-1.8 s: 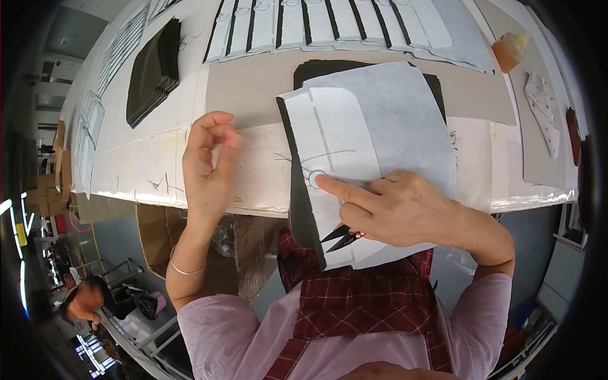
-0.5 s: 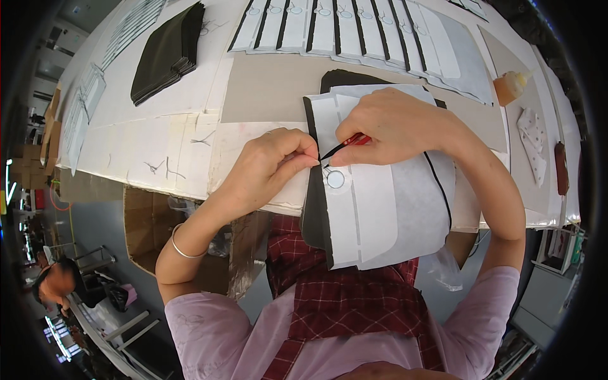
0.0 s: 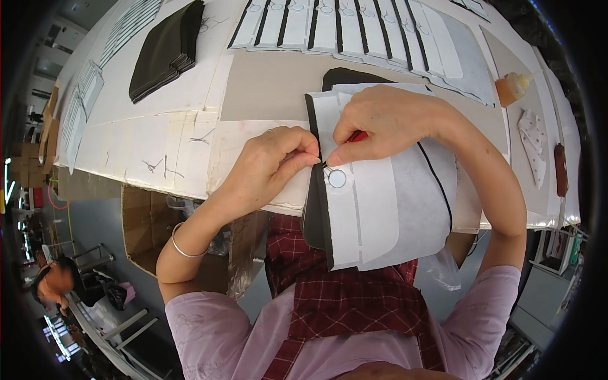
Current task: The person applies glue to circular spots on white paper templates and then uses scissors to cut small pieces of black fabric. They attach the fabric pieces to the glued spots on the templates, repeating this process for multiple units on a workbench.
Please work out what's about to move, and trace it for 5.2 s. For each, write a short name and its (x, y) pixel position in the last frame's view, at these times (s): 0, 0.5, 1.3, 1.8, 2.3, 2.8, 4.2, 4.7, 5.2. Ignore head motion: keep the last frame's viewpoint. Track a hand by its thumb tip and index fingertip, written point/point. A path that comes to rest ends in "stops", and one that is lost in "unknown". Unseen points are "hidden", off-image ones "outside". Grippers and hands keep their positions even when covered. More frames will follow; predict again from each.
red-handled thread snips: (351, 141) (451, 118) (491, 53) (501, 138) (504, 168) stops
black fabric panel with white template backing: (382, 177) (380, 174) (453, 50) (460, 63) stops
squeeze bottle of amber glue: (510, 89) (510, 89) (510, 89) (510, 89) (500, 84) (521, 46) (527, 35) (517, 31) (519, 38)
left hand: (312, 159)/(309, 153) (193, 178)/(188, 171) (435, 68)/(414, 76) (438, 84)/(424, 44) (438, 91)/(426, 51) (442, 92)/(429, 53) stops
right hand: (338, 161)/(377, 141) (424, 145)/(453, 138) (500, 66)/(500, 64) (494, 137)/(501, 139) (508, 84)/(505, 70) (527, 42)/(517, 34) (520, 25)/(519, 21) (507, 22)/(507, 18) (513, 30)/(511, 25)

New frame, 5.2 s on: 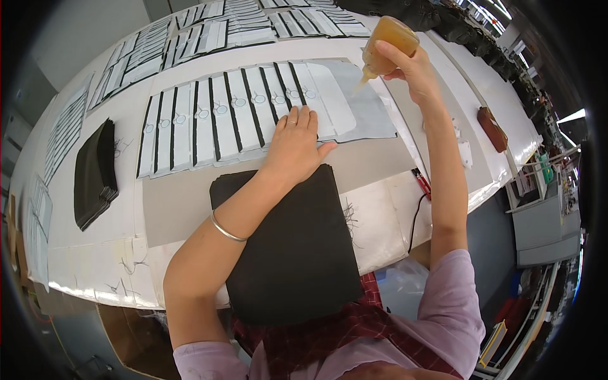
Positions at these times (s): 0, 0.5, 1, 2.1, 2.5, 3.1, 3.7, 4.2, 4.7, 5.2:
squeeze bottle of amber glue: (389, 47) (371, 52) (359, 59) (353, 64) (352, 56) (352, 44) (336, 58) (331, 57) (345, 51) (317, 59)
left hand: (332, 144)/(310, 112) (331, 144)/(309, 112) (332, 145)/(310, 113) (331, 145)/(310, 114) (332, 145)/(310, 119) (329, 144)/(306, 118) (331, 144)/(308, 117) (331, 145)/(307, 117) (330, 148)/(306, 119) (312, 153)/(295, 122)
right hand: (377, 46)/(380, 37) (366, 46)/(366, 42) (355, 50)/(355, 49) (350, 54)/(349, 54) (351, 45)/(349, 45) (358, 33)/(351, 34) (335, 48)/(335, 47) (329, 49)/(330, 47) (347, 42)/(339, 44) (318, 49)/(317, 49)

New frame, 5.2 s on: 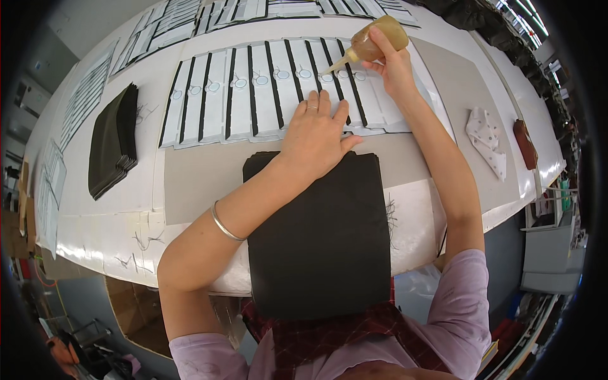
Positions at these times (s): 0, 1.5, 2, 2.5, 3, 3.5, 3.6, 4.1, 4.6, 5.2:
squeeze bottle of amber glue: (378, 40) (359, 30) (370, 20) (337, 30) (332, 31) (322, 27) (317, 29) (315, 33) (319, 26) (295, 30)
left hand: (356, 139)/(341, 104) (339, 137)/(320, 102) (331, 136)/(308, 105) (311, 134)/(291, 102) (310, 134)/(287, 104) (300, 128)/(270, 113) (300, 128)/(271, 113) (301, 129)/(269, 109) (280, 141)/(259, 111) (266, 146)/(249, 110)
right hand: (373, 30)/(370, 31) (353, 20)/(350, 21) (374, 11)/(359, 12) (329, 19)/(329, 22) (324, 22)/(323, 23) (315, 17)/(314, 20) (310, 19)/(310, 21) (308, 23)/(308, 27) (316, 15)/(308, 21) (284, 21)/(287, 23)

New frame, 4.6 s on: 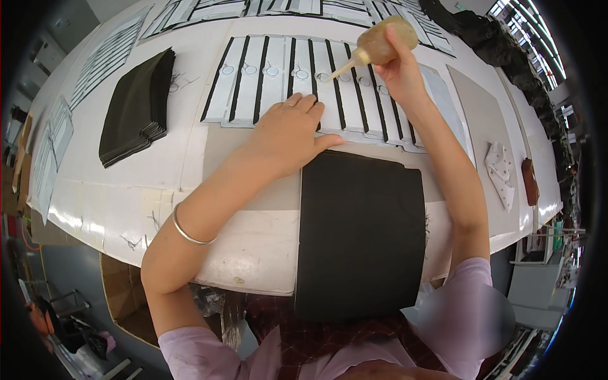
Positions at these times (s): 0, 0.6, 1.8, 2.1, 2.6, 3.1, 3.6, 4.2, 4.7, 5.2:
squeeze bottle of amber glue: (387, 41) (361, 38) (329, 29) (331, 25) (341, 18) (302, 23) (302, 26) (306, 16) (272, 21) (267, 22)
left hand: (334, 141)/(315, 107) (319, 143)/(306, 104) (316, 135)/(289, 99) (317, 135)/(290, 100) (315, 131)/(282, 96) (314, 130)/(278, 101) (314, 130)/(279, 96) stops
right hand: (389, 30)/(374, 32) (357, 26)/(353, 29) (325, 19)/(324, 21) (326, 16)/(324, 18) (347, 3)/(332, 9) (294, 15)/(299, 14) (297, 16)/(299, 19) (305, 3)/(302, 9) (266, 12)/(271, 12) (262, 14)/(267, 13)

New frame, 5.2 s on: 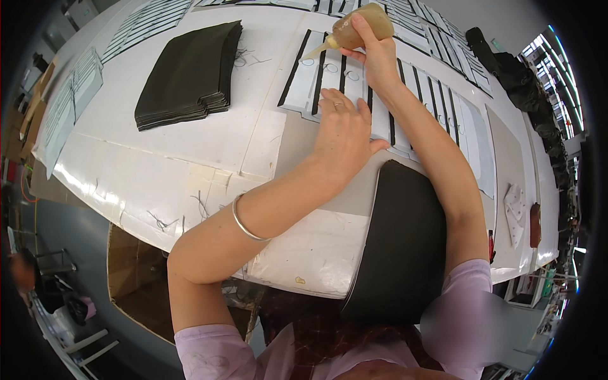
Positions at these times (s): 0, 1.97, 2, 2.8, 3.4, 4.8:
red-handled thread snips: (491, 245) (491, 245) (491, 245) (480, 255) (448, 258) (425, 315)
squeeze bottle of amber glue: (362, 28) (514, 176) stops
left hand: (380, 142)/(354, 100) (349, 171)/(355, 150) (367, 193)/(376, 175) (445, 246)/(444, 238) (443, 250)/(441, 245) (445, 275)/(423, 275)
right hand: (356, 17)/(354, 17) (494, 209)/(498, 199) (493, 218)/(498, 208) (479, 262)/(476, 253) (455, 269)/(457, 262) (419, 314)/(430, 303)

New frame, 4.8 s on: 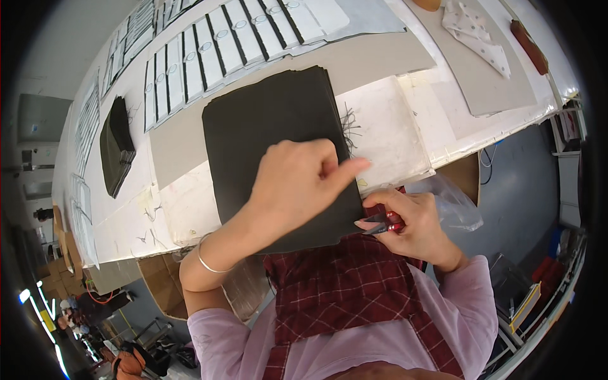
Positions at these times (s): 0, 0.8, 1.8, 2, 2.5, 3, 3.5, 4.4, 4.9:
red-handled thread snips: (383, 224) (403, 174) (455, 149) (334, 203) (316, 207) (291, 220) stops
black fabric panel with white template backing: (282, 161) (291, 150) (295, 168) stops
left hand: (358, 164)/(322, 177) (338, 147)/(327, 168) (217, 205)/(209, 199) (247, 184)/(242, 172) (206, 174)/(202, 161) (234, 186)/(231, 180) (232, 192)/(228, 184) (234, 187)/(231, 179) (229, 182)/(222, 177)
right hand: (363, 226)/(370, 207) (381, 181)/(381, 179) (423, 136)/(415, 138) (327, 183)/(317, 179) (301, 191)/(304, 185) (289, 205)/(253, 189) (287, 208)/(253, 187) stops

